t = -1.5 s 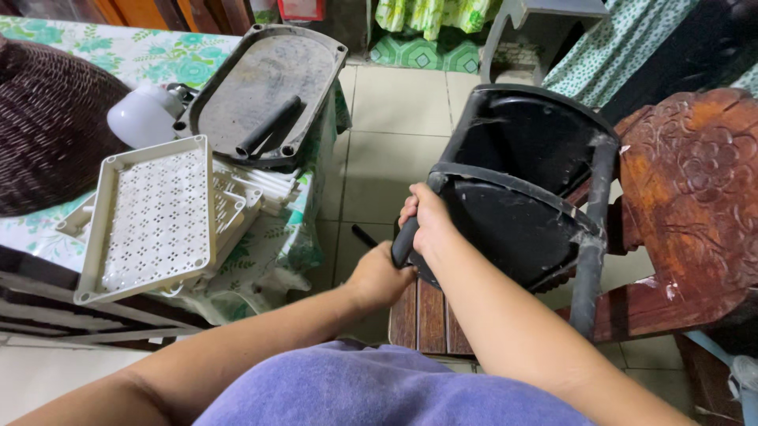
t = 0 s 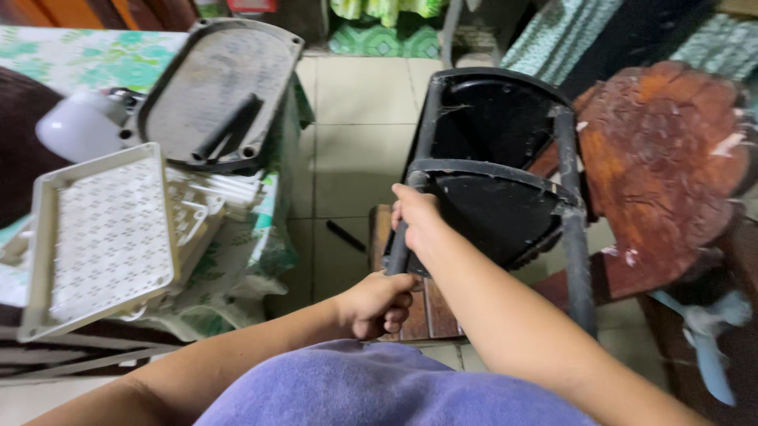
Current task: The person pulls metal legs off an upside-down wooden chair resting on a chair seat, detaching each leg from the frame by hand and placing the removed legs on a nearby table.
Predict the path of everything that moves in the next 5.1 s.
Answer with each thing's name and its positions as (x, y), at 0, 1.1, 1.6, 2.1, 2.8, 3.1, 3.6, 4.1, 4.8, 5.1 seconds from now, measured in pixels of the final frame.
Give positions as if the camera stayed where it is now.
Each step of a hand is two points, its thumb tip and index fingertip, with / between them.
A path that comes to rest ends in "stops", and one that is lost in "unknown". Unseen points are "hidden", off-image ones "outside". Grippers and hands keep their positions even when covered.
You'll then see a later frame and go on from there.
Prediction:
black plastic shelf rack: (495, 178) (491, 172) (484, 168) (493, 167) (476, 168) (478, 173) (483, 170) (476, 166) (468, 170) (466, 167)
black tube leg: (398, 251) (384, 239) (392, 250) (400, 227) (382, 204) (383, 224) (381, 224) (405, 281) (249, 166) (221, 137)
left hand: (420, 283)/(400, 290) (404, 270)/(391, 270) (410, 270)/(401, 264) (409, 265)/(397, 256) (398, 221)/(382, 219) (402, 244)/(396, 241) (390, 237)/(374, 232) (405, 283)/(387, 295) (259, 180)/(242, 163) (233, 149)/(213, 131)
right hand: (395, 184)/(397, 197) (390, 168)/(389, 189) (388, 182)/(403, 183) (402, 160)/(396, 177) (431, 168)/(448, 141) (430, 173)/(452, 157) (433, 170)/(453, 157) (426, 167)/(446, 152) (429, 174)/(450, 152) (429, 172)/(453, 158)

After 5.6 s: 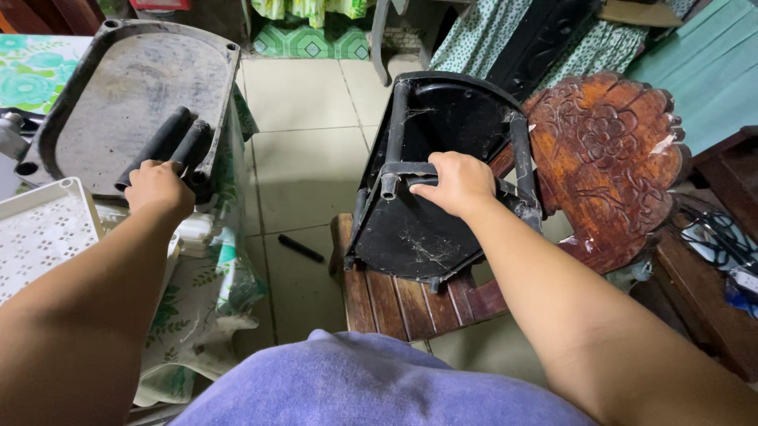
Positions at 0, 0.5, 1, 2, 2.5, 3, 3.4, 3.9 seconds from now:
black plastic shelf rack: (445, 180) (445, 181) (461, 185) (475, 196) (495, 210) (484, 206) (467, 199) (471, 197)
black tube leg: (563, 330) (563, 330) (563, 330) (578, 276) (625, 321) (588, 311) (572, 293) (585, 302)
left hand: (182, 185)/(180, 164) (308, 205)/(312, 190) (336, 220)/(335, 194) (490, 185)/(465, 166) (542, 220)/(500, 200) (544, 219)/(500, 210) (546, 218)/(505, 209) (546, 212)/(504, 207)
right hand: (415, 190)/(434, 172) (415, 193)/(435, 172) (428, 197)/(444, 176) (520, 255)/(524, 256) (560, 284)/(560, 298) (535, 291)/(549, 301) (548, 295)/(555, 293) (580, 290)/(553, 300)

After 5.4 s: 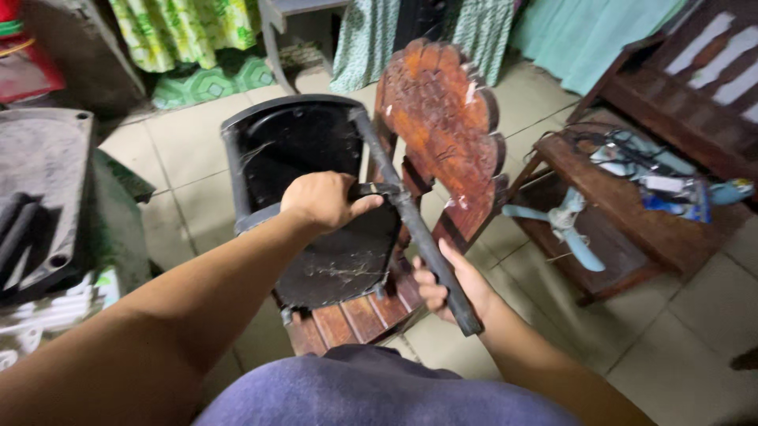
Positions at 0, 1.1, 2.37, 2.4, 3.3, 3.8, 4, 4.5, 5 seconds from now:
black plastic shelf rack: (317, 204) (328, 208) (320, 202) (318, 203) (323, 210) (300, 208) (295, 204) (287, 199) (288, 200)
black tube leg: (438, 265) (438, 292) (457, 332) (455, 330) (371, 181) (168, 217) (106, 259) (32, 249) (11, 233)
left hand: (382, 202)/(350, 198) (388, 206)/(348, 208) (378, 189)/(342, 194) (377, 189)/(342, 193) (358, 222)/(358, 184) (175, 218)/(174, 222) (117, 261)/(101, 252) (54, 259)/(25, 241) (17, 248)/(17, 236)
right hand: (442, 241)/(420, 264) (421, 239)/(413, 259) (426, 267)/(434, 267) (424, 264)/(431, 264) (382, 156)/(361, 165) (318, 225)/(335, 182) (320, 200)/(338, 174) (324, 198)/(338, 177) (340, 196)/(352, 176)

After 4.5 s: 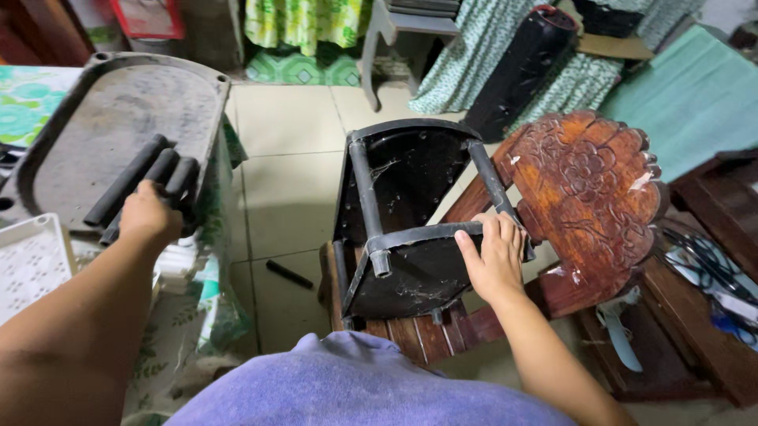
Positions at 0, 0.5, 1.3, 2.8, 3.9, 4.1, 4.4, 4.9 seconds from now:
black plastic shelf rack: (420, 225) (413, 224) (427, 226) (462, 244) (404, 235) (405, 232) (412, 233) (421, 243)
black tube leg: (168, 199) (152, 178) (187, 194) stops
left hand: (179, 212)/(159, 188) (151, 192)/(152, 181) (381, 194)/(368, 198) (416, 212)/(414, 225) (345, 216)/(332, 227) (342, 216)/(321, 212) (425, 209)/(411, 200) (520, 309)/(470, 273)
right hand: (460, 236)/(477, 219) (471, 237)/(486, 221) (464, 237)/(481, 224) (416, 302)/(442, 277) (507, 256)/(502, 254) (500, 257)/(491, 259) (492, 254)/(480, 252) (471, 209)/(472, 233)

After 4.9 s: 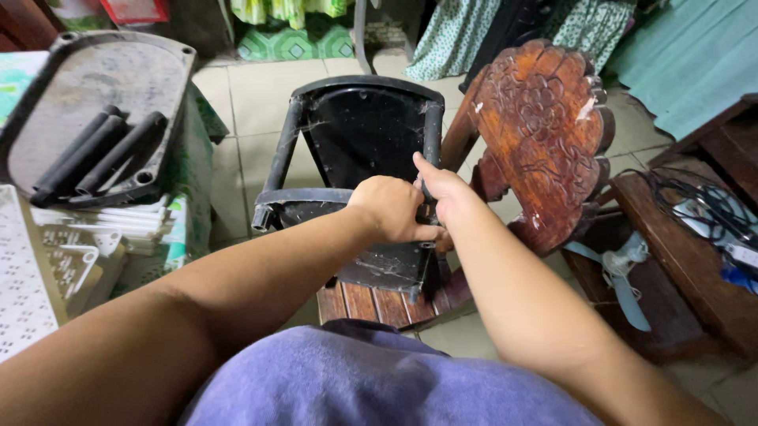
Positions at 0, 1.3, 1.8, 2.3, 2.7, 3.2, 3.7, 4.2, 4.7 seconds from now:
black plastic shelf rack: (358, 189) (365, 204) (386, 215) (379, 205) (372, 216) (390, 216) (388, 203) (387, 206) (388, 214)
left hand: (443, 242)/(400, 213) (302, 157)/(262, 147) (329, 133)/(322, 128) (306, 157)/(306, 148) (326, 160)/(310, 138) (345, 141)/(338, 132) (349, 145)/(340, 133) (345, 120)/(333, 131) (339, 123)/(332, 132)
right hand: (416, 155)/(419, 179) (357, 149)/(355, 152) (373, 157)/(367, 151) (334, 200)/(322, 203) (330, 202)/(345, 214) (314, 207)/(331, 219) (297, 225)/(314, 219) (321, 222)/(335, 219) (347, 212)/(365, 215)

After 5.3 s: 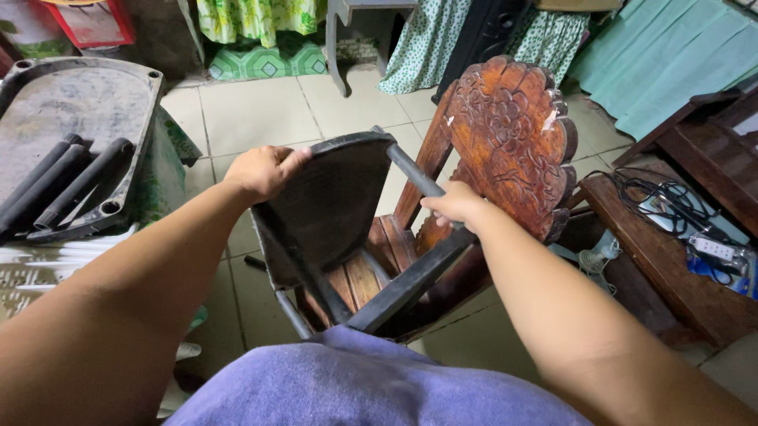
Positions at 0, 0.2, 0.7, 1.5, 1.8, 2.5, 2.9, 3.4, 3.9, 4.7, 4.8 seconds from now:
black plastic shelf rack: (361, 243) (359, 237) (342, 247) (338, 260) (335, 255) (331, 268) (326, 256) stops
left hand: (309, 152)/(293, 156) (311, 163)/(285, 151) (320, 144)/(304, 143) (357, 125)/(341, 150) (313, 140)/(304, 164) (350, 141)/(331, 147) (333, 136)/(327, 149) (331, 141)/(321, 152) (335, 134)/(320, 162) (323, 138)/(315, 160) (325, 137)/(318, 161)
right hand: (422, 203)/(431, 205) (416, 202)/(424, 207) (372, 220)/(381, 218) (349, 195)/(360, 212) (322, 220)/(332, 221) (333, 228)/(340, 224) (327, 218)/(325, 225) (348, 220)/(358, 226) (335, 223)/(338, 222) (328, 224)/(338, 222) (326, 220)/(337, 221)

